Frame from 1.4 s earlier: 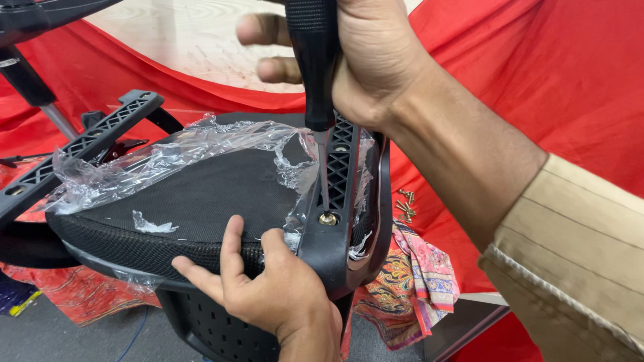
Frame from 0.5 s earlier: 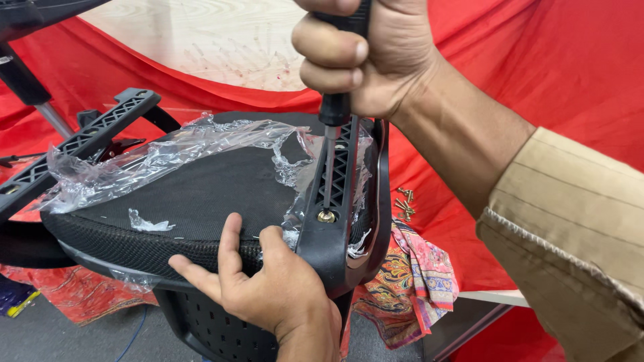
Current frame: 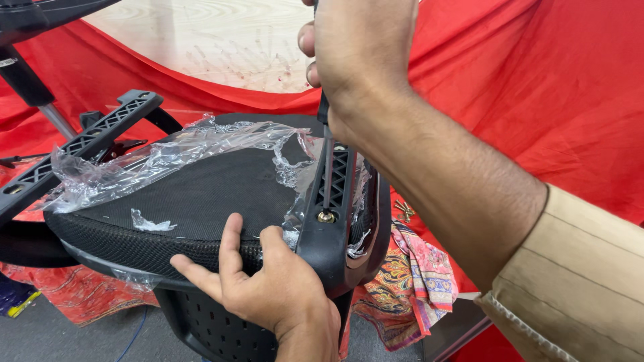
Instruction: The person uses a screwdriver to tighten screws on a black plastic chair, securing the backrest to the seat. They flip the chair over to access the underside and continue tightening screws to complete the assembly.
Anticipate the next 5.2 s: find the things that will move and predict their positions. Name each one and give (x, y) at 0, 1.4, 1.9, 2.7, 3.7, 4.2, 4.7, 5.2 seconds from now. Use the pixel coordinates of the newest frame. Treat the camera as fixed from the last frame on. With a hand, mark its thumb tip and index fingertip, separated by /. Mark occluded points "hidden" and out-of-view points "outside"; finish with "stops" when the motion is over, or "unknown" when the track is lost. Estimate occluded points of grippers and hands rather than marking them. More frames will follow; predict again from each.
black-handled screwdriver: (324, 109) (326, 106) (321, 112) (335, 109) (317, 113) (307, 89) (323, 109) (312, 87)
right hand: outside outside outside/(324, 19) outside outside outside outside outside

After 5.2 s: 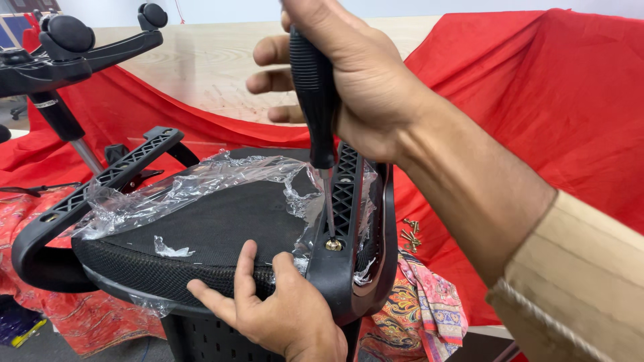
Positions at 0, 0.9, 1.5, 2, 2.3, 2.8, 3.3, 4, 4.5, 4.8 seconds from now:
black-handled screwdriver: (320, 129) (334, 145) (329, 148) (331, 131) (334, 135) (338, 166) (337, 131) (336, 139) (324, 145) (327, 151)
right hand: outside/(289, 37) outside/(324, 37) (319, 1)/(321, 47) outside/(307, 35) (347, 24)/(334, 35) outside/(321, 51) (339, 17)/(323, 35) (331, 1)/(323, 36) (323, 13)/(316, 37) outside/(309, 44)

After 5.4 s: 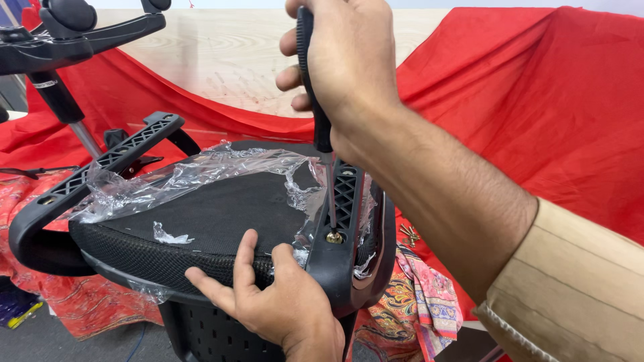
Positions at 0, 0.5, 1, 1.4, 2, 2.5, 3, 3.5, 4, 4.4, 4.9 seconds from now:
black-handled screwdriver: (321, 123) (335, 128) (323, 118) (323, 137) (322, 123) (333, 135) (329, 132) (329, 136) (333, 127) (328, 138) (333, 137)
right hand: outside/(297, 20) outside/(320, 21) outside/(306, 30) (307, 15)/(313, 42) (308, 4)/(303, 41) outside/(333, 39) outside/(323, 48) (339, 9)/(328, 37) outside/(343, 36) (329, 3)/(318, 28) (328, 1)/(321, 31)

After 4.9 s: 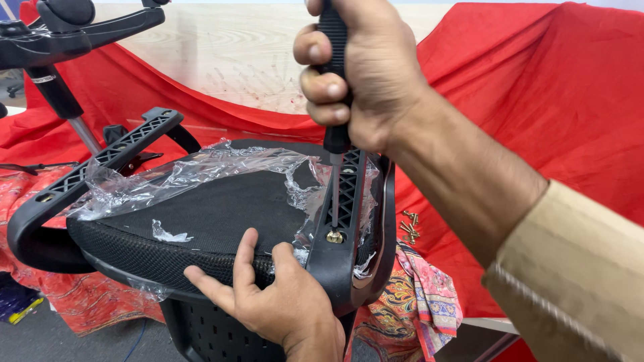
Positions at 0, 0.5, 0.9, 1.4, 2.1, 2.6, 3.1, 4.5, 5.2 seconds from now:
black-handled screwdriver: (337, 131) (341, 115) (335, 120) (345, 127) (338, 182) (351, 134) (343, 143) (335, 137) (341, 132)
right hand: outside/(325, 23) outside/(328, 13) outside/(327, 14) outside/(345, 19) outside/(327, 29) outside/(349, 18) outside/(349, 17) (316, 9)/(326, 9) outside/(332, 25)

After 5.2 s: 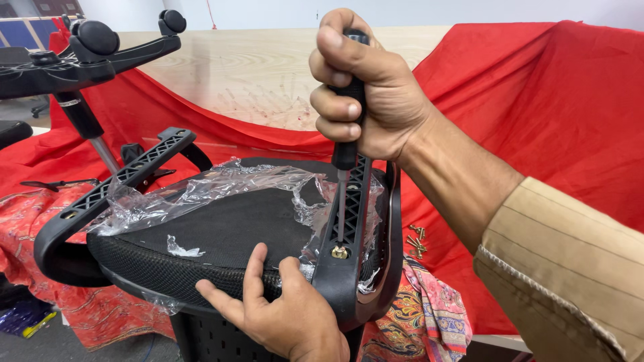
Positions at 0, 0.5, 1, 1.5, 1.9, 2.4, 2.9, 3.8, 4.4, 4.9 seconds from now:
black-handled screwdriver: (346, 147) (327, 141) (342, 190) (351, 157) (331, 140) (347, 191) (354, 155) (344, 154) (336, 139) (343, 193)
right hand: (326, 27)/(337, 49) (283, 37)/(289, 44) outside/(328, 31) (351, 40)/(343, 25) (302, 30)/(310, 47) (330, 8)/(346, 41) (385, 15)/(357, 43) (330, 19)/(343, 57) (328, 16)/(316, 47) (308, 16)/(335, 44)

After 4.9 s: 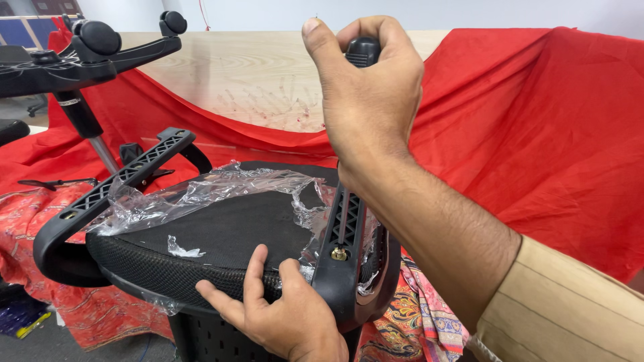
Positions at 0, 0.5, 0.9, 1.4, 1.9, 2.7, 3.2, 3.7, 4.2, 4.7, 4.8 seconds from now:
black-handled screwdriver: (344, 193) (343, 166) (338, 142) (338, 148) (337, 148) (340, 143) (339, 144) (340, 154) (347, 156) (344, 146) (348, 145)
left hand: (287, 262)/(265, 250) (286, 258)/(264, 248) (290, 259)/(229, 249) (277, 259)/(212, 262) (220, 271)/(192, 277) (228, 249)/(175, 267) (222, 251)/(177, 264) stops
right hand: (312, 17)/(338, 45) (329, 68)/(340, 58) (311, 26)/(326, 42) (294, 33)/(320, 47) (303, 35)/(320, 46) (322, 38)/(332, 42) (326, 34)/(326, 49) (300, 59)/(328, 49) (341, 43)/(348, 60) (337, 23)/(326, 41) (357, 25)/(339, 43)

